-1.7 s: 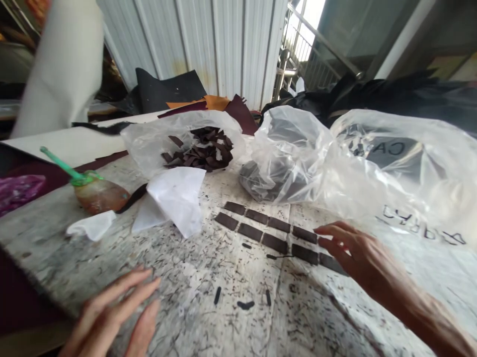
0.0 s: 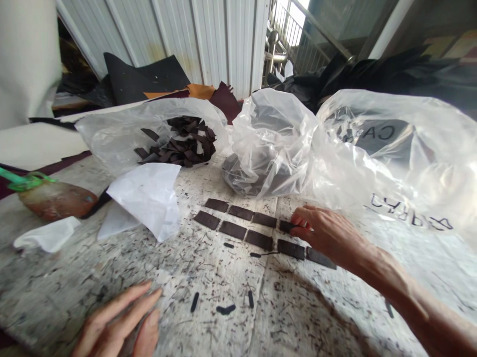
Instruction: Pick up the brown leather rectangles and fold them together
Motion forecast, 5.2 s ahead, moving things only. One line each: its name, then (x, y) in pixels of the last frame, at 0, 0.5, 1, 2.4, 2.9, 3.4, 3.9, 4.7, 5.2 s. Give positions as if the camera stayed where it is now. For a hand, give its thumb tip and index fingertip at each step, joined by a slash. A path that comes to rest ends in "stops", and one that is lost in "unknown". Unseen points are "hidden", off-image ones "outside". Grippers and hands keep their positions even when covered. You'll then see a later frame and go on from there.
brown leather rectangle: (288, 227) (288, 228) (290, 230) outside (264, 341) (257, 325) (253, 318) hidden hidden
brown leather rectangle: (291, 249) (291, 249) (291, 249) (291, 249) (291, 249) (290, 247) (291, 272) (268, 316) (264, 352)
right hand: (296, 228)/(294, 228) (293, 229)/(294, 226) (300, 227)/(295, 232) outside (315, 287)/(303, 278) (303, 254)/(301, 251) (304, 285)/(315, 288) (326, 305)/(326, 310) (332, 260)/(329, 258)

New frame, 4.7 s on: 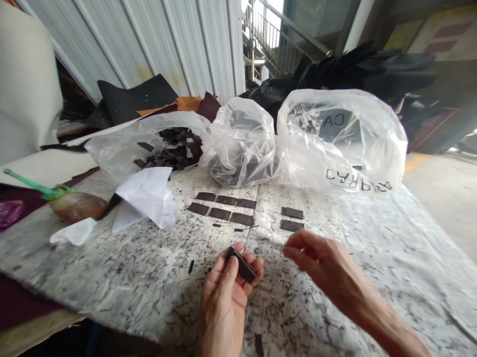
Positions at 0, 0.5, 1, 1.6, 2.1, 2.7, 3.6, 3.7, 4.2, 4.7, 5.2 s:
brown leather rectangle: (242, 265) (237, 284) (231, 272) (232, 267) (232, 264) (233, 264) (247, 280) (248, 281) (249, 281) (250, 282) hidden
brown leather rectangle: (292, 226) (292, 226) (292, 226) (292, 226) (292, 226) (289, 226) (270, 257) (268, 261) (254, 264) (269, 263) (266, 265)
left hand: (243, 257)/(241, 248) (247, 251)/(250, 248) (249, 249)/(251, 251) (250, 249)/(252, 252) (250, 247)/(252, 251) (250, 249)/(253, 253) (247, 250)/(256, 252) (249, 250)/(257, 253) (260, 255)/(255, 260) (241, 250)/(252, 250) (256, 256)/(260, 261)
right hand: (283, 252)/(286, 257) (299, 227)/(298, 226) (295, 228)/(301, 227) (296, 227)/(298, 225) (297, 224)/(302, 225) (297, 224)/(300, 228) (276, 257)/(281, 255) (271, 262)/(277, 260) (260, 270)/(276, 280) (274, 278)/(280, 276) (271, 283)/(276, 279)

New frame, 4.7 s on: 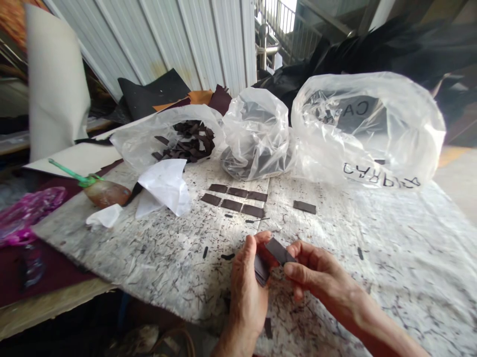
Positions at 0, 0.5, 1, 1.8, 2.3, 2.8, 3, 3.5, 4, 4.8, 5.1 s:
brown leather rectangle: (279, 253) (276, 254) (267, 242) (257, 255) (252, 253) hidden hidden hidden hidden hidden hidden
brown leather rectangle: (304, 207) (304, 207) (304, 207) (301, 206) (299, 222) (276, 260) (275, 258) (262, 253) (246, 267) hidden hidden
brown leather rectangle: (253, 211) (253, 211) (253, 211) (253, 211) (253, 211) (253, 211) (253, 211) (253, 211) (251, 212) (269, 254) (272, 257)
left hand: (252, 239)/(263, 240) (267, 245)/(270, 250) (261, 238)/(262, 239) (261, 237)/(264, 238) (264, 241)/(264, 241) (276, 248)/(276, 261) (262, 245)/(274, 248) (245, 242)/(253, 244) (245, 244)/(250, 263) (259, 244)/(257, 257) (265, 245)/(261, 265)
right hand: (285, 266)/(290, 266) (282, 271)/(286, 268) (333, 246)/(341, 270) (307, 209)/(303, 206) (301, 221)/(309, 225) (279, 266)/(281, 269) (274, 268)/(281, 279) (282, 224)/(280, 229) (258, 214)/(257, 212) (268, 249)/(276, 256) (281, 253)/(286, 268)

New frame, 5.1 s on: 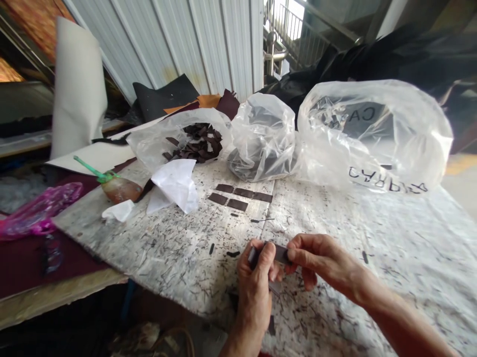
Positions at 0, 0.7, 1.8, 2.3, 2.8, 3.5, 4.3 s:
brown leather rectangle: (278, 254) (280, 257) (306, 274) (347, 314) (351, 308) (348, 318) (352, 334)
left hand: (271, 242)/(266, 262) (273, 243)/(273, 263) (290, 259)/(292, 271) (342, 295)/(335, 327) (354, 308)/(342, 333) (356, 324)/(342, 351) (348, 326)/(336, 353)
right hand: (287, 250)/(291, 266) (289, 250)/(295, 272) (318, 267)/(325, 299) (346, 313)/(341, 328) (363, 313)/(352, 327) (355, 319)/(355, 349) (341, 328)/(351, 355)

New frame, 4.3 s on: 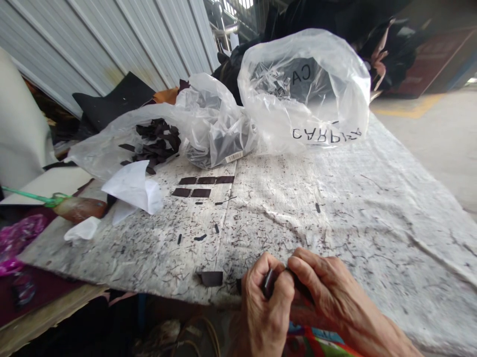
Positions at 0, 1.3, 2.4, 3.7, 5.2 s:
brown leather rectangle: (292, 276) (286, 264) (279, 253) hidden (208, 231)
left hand: (286, 271)/(279, 294) (280, 257)/(274, 281) (242, 243)/(265, 251) unknown
right hand: (283, 274)/(295, 292) (286, 268)/(295, 293) (290, 251)/(293, 258) (224, 182)/(226, 184) (215, 178)/(217, 181)

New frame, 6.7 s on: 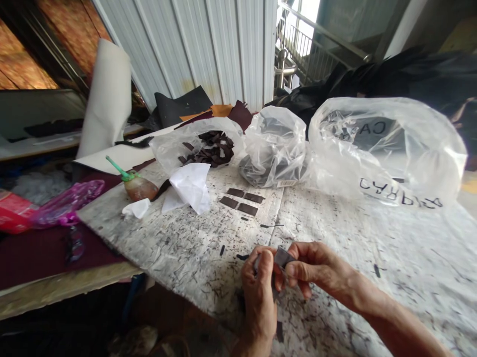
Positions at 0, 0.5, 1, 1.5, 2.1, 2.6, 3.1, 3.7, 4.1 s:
brown leather rectangle: (283, 259) (286, 259) (286, 263) (290, 265) (294, 263) (299, 266) (292, 261) (288, 263) (275, 284)
left hand: (272, 251)/(279, 264) (284, 255)/(284, 269) (258, 250)/(279, 267) (284, 252)/(282, 271) (286, 256)/(286, 269) (282, 253)/(284, 273) (282, 253)/(284, 271) (254, 254)/(280, 255) (269, 255)/(275, 256)
right hand: (283, 268)/(290, 276) (288, 276)/(294, 278) (287, 275)/(291, 281) (289, 280)/(293, 285) (295, 253)/(298, 265) (299, 245)/(297, 267) (300, 263)/(304, 288) (296, 268)/(299, 291) (281, 276)/(294, 305)

